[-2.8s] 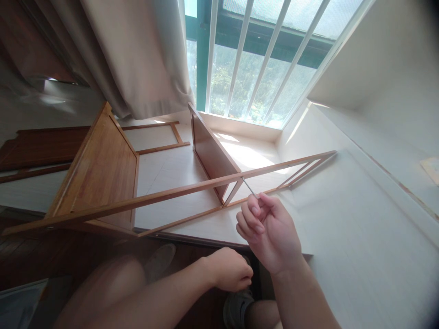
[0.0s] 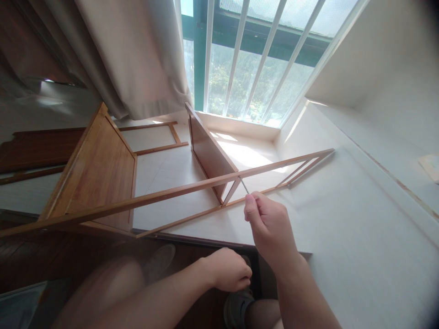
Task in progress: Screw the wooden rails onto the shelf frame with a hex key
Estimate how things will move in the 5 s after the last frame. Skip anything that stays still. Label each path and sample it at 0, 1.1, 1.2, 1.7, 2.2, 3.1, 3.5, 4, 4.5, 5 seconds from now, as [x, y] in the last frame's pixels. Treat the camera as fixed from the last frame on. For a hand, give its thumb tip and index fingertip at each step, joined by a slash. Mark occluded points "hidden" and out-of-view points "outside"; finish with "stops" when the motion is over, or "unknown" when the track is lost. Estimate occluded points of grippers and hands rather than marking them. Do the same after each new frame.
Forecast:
left hand: [248, 284]/[241, 281] [248, 284]/[241, 281] [248, 284]/[241, 281] [248, 284]/[241, 281] [248, 277]/[241, 276] [236, 178]/[236, 157] [236, 175]/[241, 158] stops
right hand: [247, 199]/[251, 220] [252, 191]/[248, 218] [252, 191]/[249, 215] [253, 191]/[253, 214] [253, 191]/[256, 213] [254, 188]/[253, 212] [250, 188]/[248, 213] [254, 187]/[251, 211] [251, 197]/[261, 193] [253, 199]/[261, 195]

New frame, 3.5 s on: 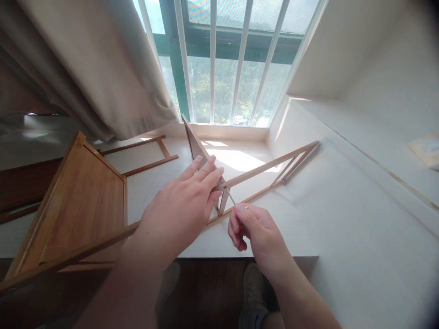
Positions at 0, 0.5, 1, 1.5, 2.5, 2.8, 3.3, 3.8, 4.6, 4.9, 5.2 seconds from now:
right hand: [236, 205]/[237, 233] [240, 203]/[240, 230] [239, 212]/[249, 207] [241, 215]/[249, 209] [240, 213]/[248, 211] [240, 214]/[249, 210] [241, 213]/[248, 209] [241, 213]/[248, 210] [239, 214]/[245, 215] [238, 214]/[244, 216] [237, 213]/[242, 218]

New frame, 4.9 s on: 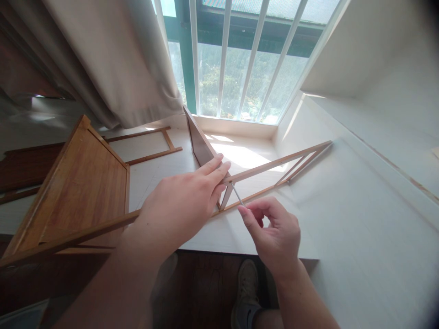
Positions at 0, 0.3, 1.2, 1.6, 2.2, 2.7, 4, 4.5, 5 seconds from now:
metal hex key: [238, 196] [238, 195] [238, 195] [239, 195] [240, 196] [238, 195] [228, 226] [233, 204] [240, 202]
right hand: [242, 211]/[248, 213] [241, 209]/[245, 215] [244, 202]/[240, 217] [244, 201]/[238, 214] [247, 205]/[244, 213] [246, 202]/[242, 215] [233, 233]/[235, 231] [235, 216]/[236, 218] [244, 217]/[243, 218]

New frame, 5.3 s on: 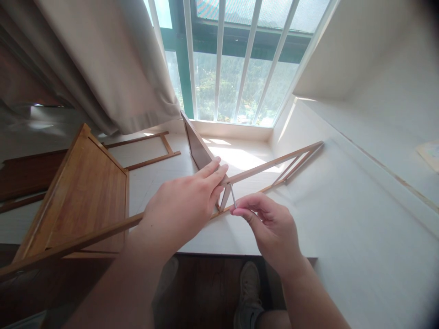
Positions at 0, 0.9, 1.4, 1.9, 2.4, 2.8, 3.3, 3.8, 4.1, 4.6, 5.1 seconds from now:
right hand: [237, 210]/[238, 211] [247, 196]/[239, 215] [249, 196]/[242, 218] [250, 196]/[237, 221] [244, 199]/[243, 227] [239, 201]/[237, 229] [243, 203]/[249, 221] [240, 201]/[238, 227] [243, 199]/[238, 224] [241, 201]/[243, 230] [239, 201]/[238, 228]

